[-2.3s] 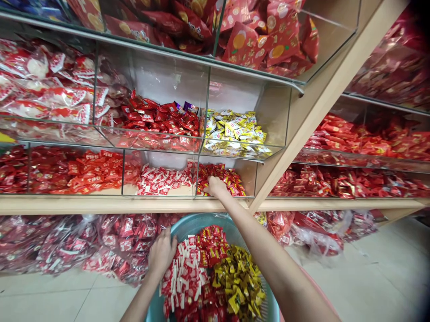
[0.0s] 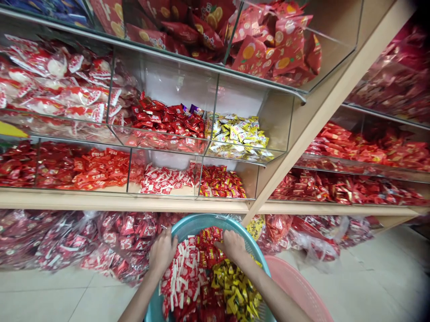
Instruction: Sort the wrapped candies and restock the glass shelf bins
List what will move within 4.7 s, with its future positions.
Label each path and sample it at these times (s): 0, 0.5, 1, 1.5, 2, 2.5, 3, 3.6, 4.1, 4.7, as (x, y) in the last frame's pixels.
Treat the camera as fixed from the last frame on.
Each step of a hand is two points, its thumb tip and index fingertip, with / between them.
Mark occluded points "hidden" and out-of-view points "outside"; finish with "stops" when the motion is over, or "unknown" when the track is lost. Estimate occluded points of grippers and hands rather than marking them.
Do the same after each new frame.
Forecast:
handful of red and gold wrapped candies: hidden hidden hidden hidden (219, 185) (220, 185) (221, 186) (220, 186) (212, 239) (208, 252)
right hand: (217, 243)/(223, 240) (226, 178)/(231, 178) (224, 185)/(229, 184) (216, 184)/(223, 181) (214, 186)/(221, 184) unknown

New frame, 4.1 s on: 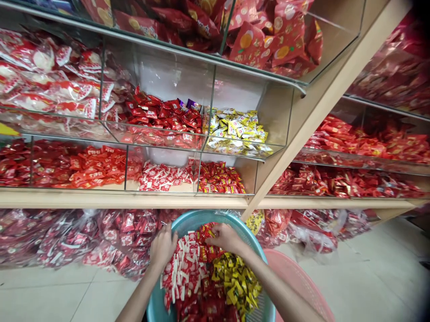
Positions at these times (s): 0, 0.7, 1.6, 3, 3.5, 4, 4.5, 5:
handful of red and gold wrapped candies: (212, 235) (208, 248) (207, 236) hidden hidden hidden hidden hidden
right hand: (208, 241)/(217, 242) (205, 248)/(209, 245) (202, 237)/(208, 235) (207, 182)/(215, 186) (202, 193)/(210, 189) (204, 193)/(211, 189) (212, 184)/(218, 185) (214, 196)/(220, 189)

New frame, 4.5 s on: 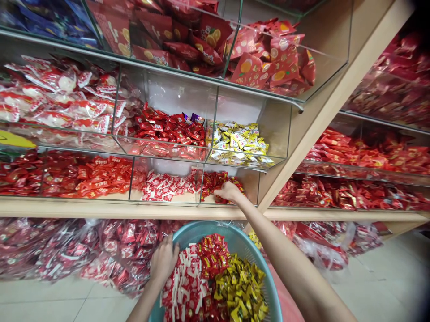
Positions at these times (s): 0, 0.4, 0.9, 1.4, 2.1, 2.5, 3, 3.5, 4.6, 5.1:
handful of red and gold wrapped candies: hidden hidden hidden (217, 193) (218, 190) (210, 242) (210, 238) (210, 236) hidden hidden
right hand: (215, 193)/(220, 195) (217, 206)/(222, 198) (215, 201)/(222, 197) (216, 205)/(216, 199) (212, 195)/(219, 194) (203, 249)/(208, 249) unknown

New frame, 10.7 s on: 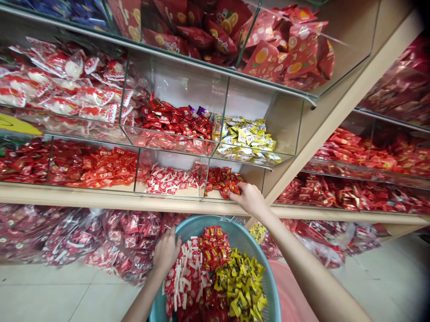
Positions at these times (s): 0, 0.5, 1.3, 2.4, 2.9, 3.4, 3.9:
handful of red and gold wrapped candies: (234, 190) (223, 246) (220, 248) hidden hidden hidden hidden
right hand: (229, 193)/(235, 196) (221, 249)/(224, 244) (219, 251)/(221, 247) (209, 253)/(214, 245) unknown

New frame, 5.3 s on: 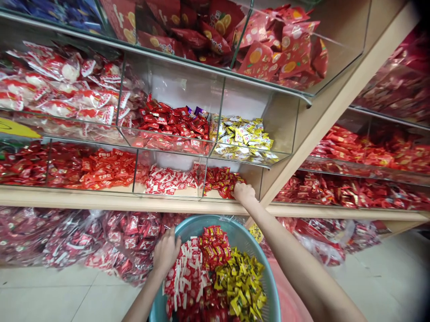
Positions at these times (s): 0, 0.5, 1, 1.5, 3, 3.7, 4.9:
handful of red and gold wrapped candies: hidden hidden (238, 186) (238, 189) (239, 188) (225, 233) (229, 239)
right hand: (235, 192)/(238, 187) (234, 191)/(235, 187) (236, 191)/(237, 187) (233, 197)/(237, 191) (234, 192)/(238, 189) (224, 231)/(228, 228) (228, 240)/(227, 234)

